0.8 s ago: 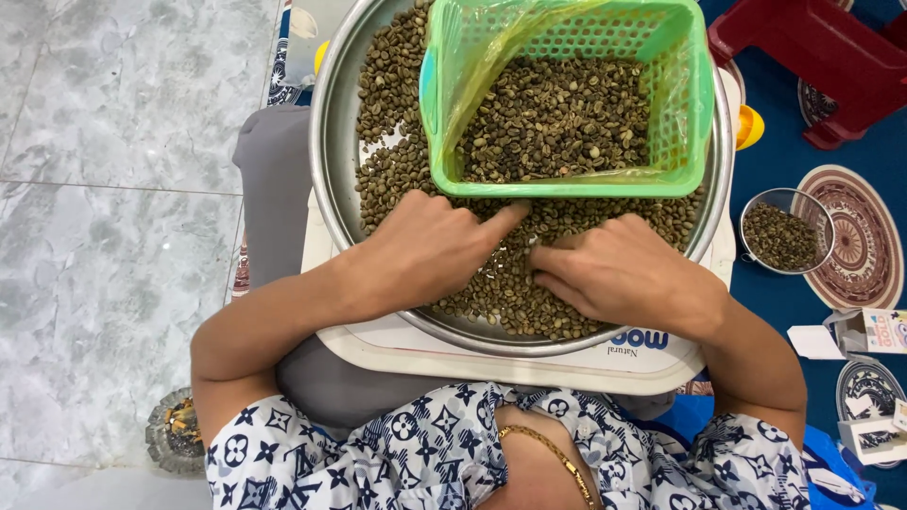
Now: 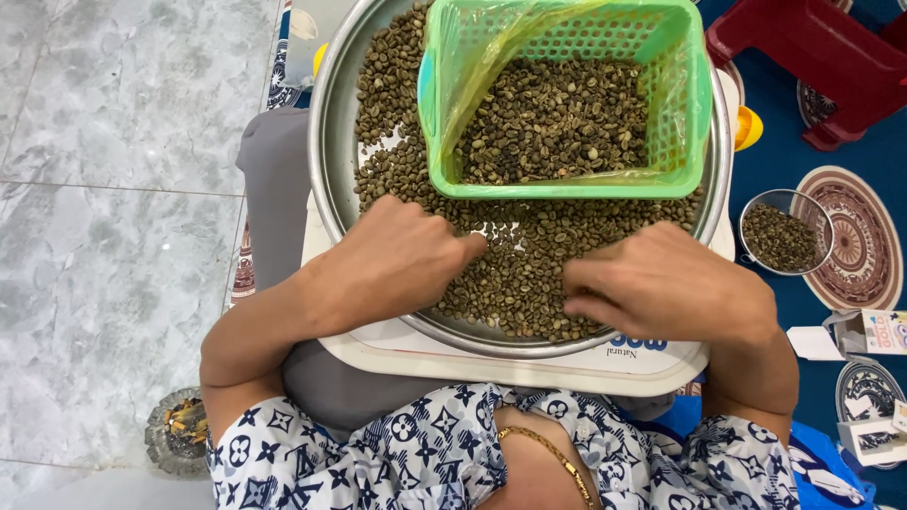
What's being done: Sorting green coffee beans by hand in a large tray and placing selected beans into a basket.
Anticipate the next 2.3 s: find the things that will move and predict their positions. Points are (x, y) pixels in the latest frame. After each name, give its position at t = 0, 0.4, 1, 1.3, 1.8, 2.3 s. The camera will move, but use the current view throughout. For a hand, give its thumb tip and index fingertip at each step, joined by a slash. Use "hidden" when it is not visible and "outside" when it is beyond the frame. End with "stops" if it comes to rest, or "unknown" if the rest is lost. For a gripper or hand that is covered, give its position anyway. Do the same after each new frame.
left hand: (440, 240)/(442, 259) (470, 255)/(504, 254) (493, 306)/(509, 293) (456, 221)/(472, 220) (459, 262)/(462, 268) (486, 287)/(485, 298)
right hand: (568, 307)/(590, 300) (562, 322)/(566, 293) (550, 335)/(547, 301) (525, 244)/(507, 225) (541, 254)/(532, 252) (540, 283)/(532, 283)

